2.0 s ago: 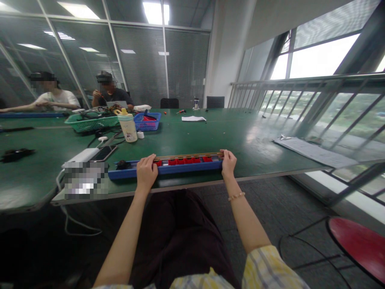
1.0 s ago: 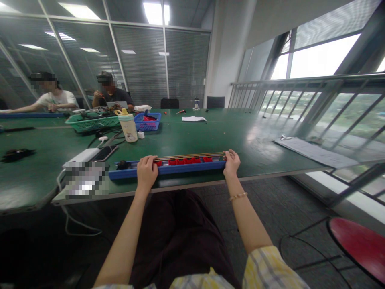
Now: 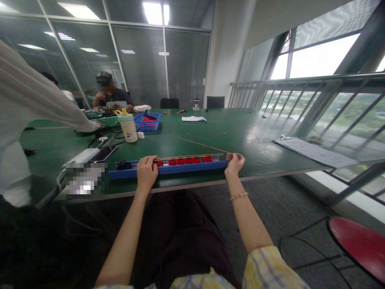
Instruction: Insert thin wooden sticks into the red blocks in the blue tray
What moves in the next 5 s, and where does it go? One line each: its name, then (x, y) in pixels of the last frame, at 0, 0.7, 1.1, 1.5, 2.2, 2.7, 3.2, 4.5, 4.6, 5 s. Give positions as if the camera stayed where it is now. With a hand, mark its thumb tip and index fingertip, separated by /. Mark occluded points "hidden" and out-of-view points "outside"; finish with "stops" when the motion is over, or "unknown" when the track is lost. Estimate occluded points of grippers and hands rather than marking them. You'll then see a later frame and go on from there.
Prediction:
thin wooden stick: (206, 146) (220, 152) (219, 151) (220, 155) stops
right hand: (236, 152)/(238, 154) (246, 156)/(249, 155) (242, 158)/(243, 158) (244, 163)/(242, 162) (237, 161)/(231, 161) (239, 159)/(234, 157) (225, 152)/(221, 150) (229, 151)/(226, 149) stops

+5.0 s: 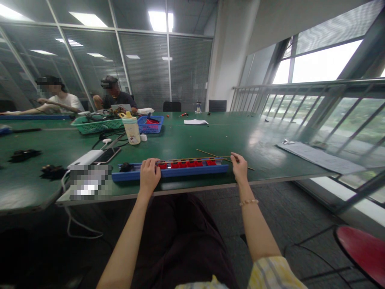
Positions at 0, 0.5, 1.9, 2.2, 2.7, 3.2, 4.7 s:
thin wooden stick: (198, 159) (199, 159) (201, 156) (214, 147) (215, 157) (216, 158) (225, 158)
left hand: (156, 166)/(160, 162) (156, 166)/(160, 162) (159, 167)/(163, 162) (165, 167)/(167, 162) (167, 166)/(167, 162) (167, 166)/(167, 162) (153, 165)/(156, 164)
right hand: (233, 156)/(231, 153) (235, 156)/(231, 155) (229, 156)/(227, 160) (239, 155)/(235, 159) (237, 159)/(236, 163) (236, 165)/(230, 162) (223, 158)/(221, 158)

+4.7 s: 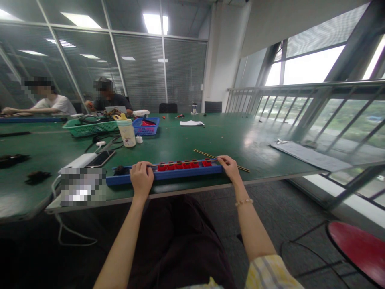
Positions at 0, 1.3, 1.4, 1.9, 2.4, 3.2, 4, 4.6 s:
thin wooden stick: (188, 162) (193, 162) (194, 162) (205, 158) (216, 157) (218, 159) (219, 160) (218, 163)
right hand: (219, 159)/(216, 159) (230, 154)/(228, 162) (231, 154)/(228, 162) (241, 154)/(237, 161) (250, 159)/(242, 162) (234, 162)/(240, 168) (238, 167)/(237, 167) (242, 171)/(242, 171)

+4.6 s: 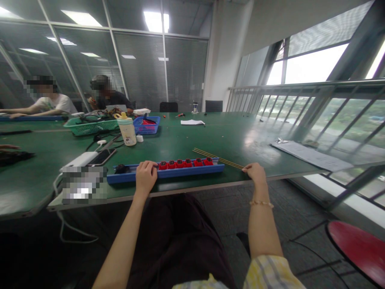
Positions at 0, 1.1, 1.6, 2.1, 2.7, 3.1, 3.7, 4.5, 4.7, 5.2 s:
thin wooden stick: (220, 161) (221, 160) (220, 159) (220, 158) (219, 156) (217, 144) (195, 151) (195, 152) (198, 149) (202, 143)
thin wooden stick: (221, 158) (221, 159) (221, 158) (220, 157) (219, 157) (216, 145) (195, 154) (195, 153) (197, 150) (200, 145)
thin wooden stick: (220, 161) (220, 160) (220, 159) (219, 159) (219, 157) (215, 146) (192, 160) stops

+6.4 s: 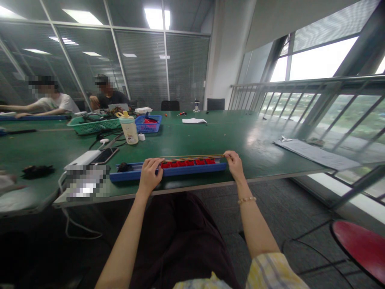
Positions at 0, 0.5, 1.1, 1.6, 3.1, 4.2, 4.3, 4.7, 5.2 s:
thin wooden stick: (195, 156) (195, 156) (196, 153) (195, 155) (201, 143) (194, 156) stops

